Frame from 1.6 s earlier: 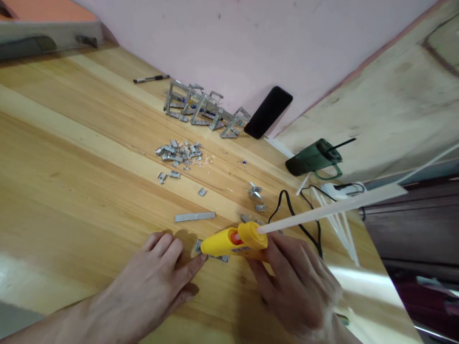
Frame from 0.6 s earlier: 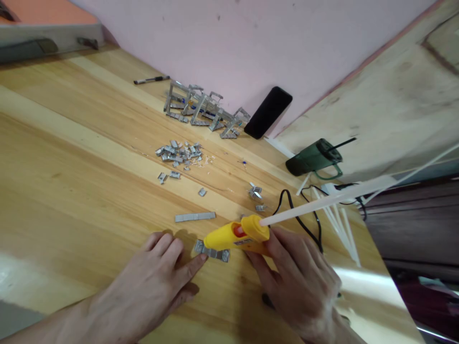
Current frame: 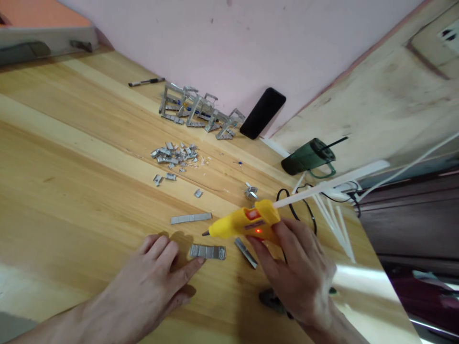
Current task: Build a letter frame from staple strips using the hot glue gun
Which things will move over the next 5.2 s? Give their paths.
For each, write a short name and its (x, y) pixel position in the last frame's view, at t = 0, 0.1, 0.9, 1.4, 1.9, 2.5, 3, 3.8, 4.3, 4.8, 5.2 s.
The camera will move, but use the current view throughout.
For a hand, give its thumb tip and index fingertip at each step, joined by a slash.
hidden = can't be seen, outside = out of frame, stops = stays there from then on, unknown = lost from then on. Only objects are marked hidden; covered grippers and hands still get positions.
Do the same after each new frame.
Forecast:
yellow hot glue gun: (258, 221) (279, 210) (308, 222) stops
long flat staple strip: (191, 218) (191, 218) (191, 218) (191, 218) (179, 218) (221, 221) (225, 233) (214, 250) (213, 251) stops
left hand: (184, 285)/(203, 261) (183, 285)/(205, 263) (176, 264)/(183, 241) (179, 259)/(192, 247) (178, 263)/(188, 251) (187, 249)/(190, 249) (193, 245)/(192, 242) (197, 256)/(195, 251) (195, 256)/(194, 253) (195, 258)/(195, 255) (198, 260)/(196, 256)
right hand: (256, 232)/(264, 221) (268, 223)/(283, 214) (305, 223)/(308, 227) (221, 226)/(217, 221) (181, 222)/(181, 221) (213, 216)/(213, 210) (225, 238)/(221, 235) (217, 251)/(214, 255) (215, 252)/(212, 256) (219, 255)/(215, 259) (217, 256)/(214, 259)

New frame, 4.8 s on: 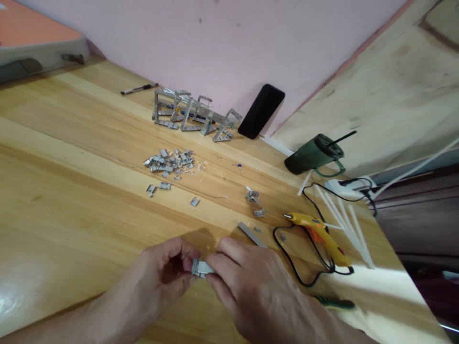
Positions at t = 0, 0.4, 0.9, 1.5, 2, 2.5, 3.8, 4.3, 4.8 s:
wide ribbed staple strip: (202, 276) (202, 277) (202, 277) (206, 274) (204, 264) (200, 267) stops
long flat staple strip: (207, 269) (207, 270) (207, 270) (214, 260) (202, 244) (201, 242) (199, 242) (211, 238) (208, 239)
left hand: (192, 275)/(191, 271) (194, 277)/(192, 273) (191, 276)/(201, 250) (196, 266)/(193, 260) (199, 246)/(189, 240) (198, 239)/(192, 238) (196, 236)/(198, 235) (195, 238)/(197, 234) (192, 228)/(190, 236)
right hand: (217, 272)/(212, 277) (214, 274)/(211, 277) (212, 275)/(208, 276) (210, 262)/(212, 271) (205, 246)/(201, 246) (203, 244)/(198, 243) (202, 242)/(198, 244) (217, 231)/(212, 232) (215, 239)/(210, 238)

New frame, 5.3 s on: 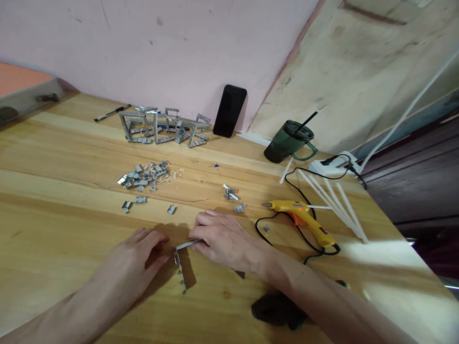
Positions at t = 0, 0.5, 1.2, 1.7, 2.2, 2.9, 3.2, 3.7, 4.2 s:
long flat staple strip: (191, 244) (191, 244) (188, 245) stops
left hand: (165, 251)/(166, 252) (168, 248)/(169, 252) (168, 251)/(170, 253) (168, 245)/(167, 253) stops

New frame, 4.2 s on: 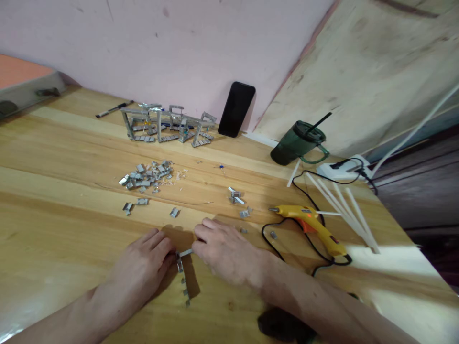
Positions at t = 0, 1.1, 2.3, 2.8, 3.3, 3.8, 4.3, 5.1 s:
long flat staple strip: (188, 252) (199, 248) (194, 250) (189, 252) (188, 253) (188, 252) (188, 253) (200, 246)
right hand: (199, 249)/(202, 257) (214, 242)/(218, 244) (201, 248)/(203, 249) (197, 251)/(201, 257) (196, 252)/(199, 258) (195, 251)/(200, 259) (193, 249)/(200, 257) (220, 237)/(225, 241)

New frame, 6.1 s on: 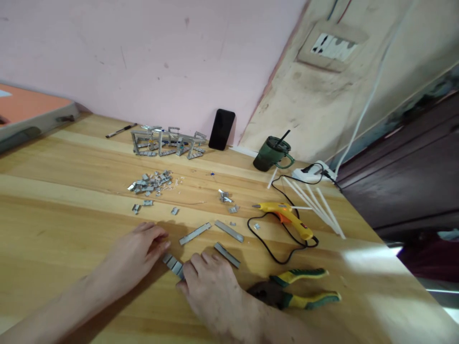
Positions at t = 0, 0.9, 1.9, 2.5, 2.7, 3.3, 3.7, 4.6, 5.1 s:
wide ribbed staple strip: (176, 268) (191, 267) (203, 270) (203, 270) (203, 270) (181, 263) stops
long flat staple strip: (196, 233) (196, 233) (213, 253) (214, 248) (217, 245) (199, 254) (199, 258) (196, 261) (195, 260)
left hand: (167, 238)/(167, 244) (183, 246)/(183, 238) (206, 253)/(204, 261) (207, 257)/(204, 260) (195, 239)/(196, 240) (174, 262)/(177, 258) (176, 261)/(179, 257) (178, 261)/(179, 259) (178, 265)/(181, 257)
right hand: (180, 280)/(186, 275) (198, 275)/(200, 274) (226, 249)/(218, 238) (202, 261)/(199, 253) (203, 254)/(205, 253) (185, 260)/(182, 258) stops

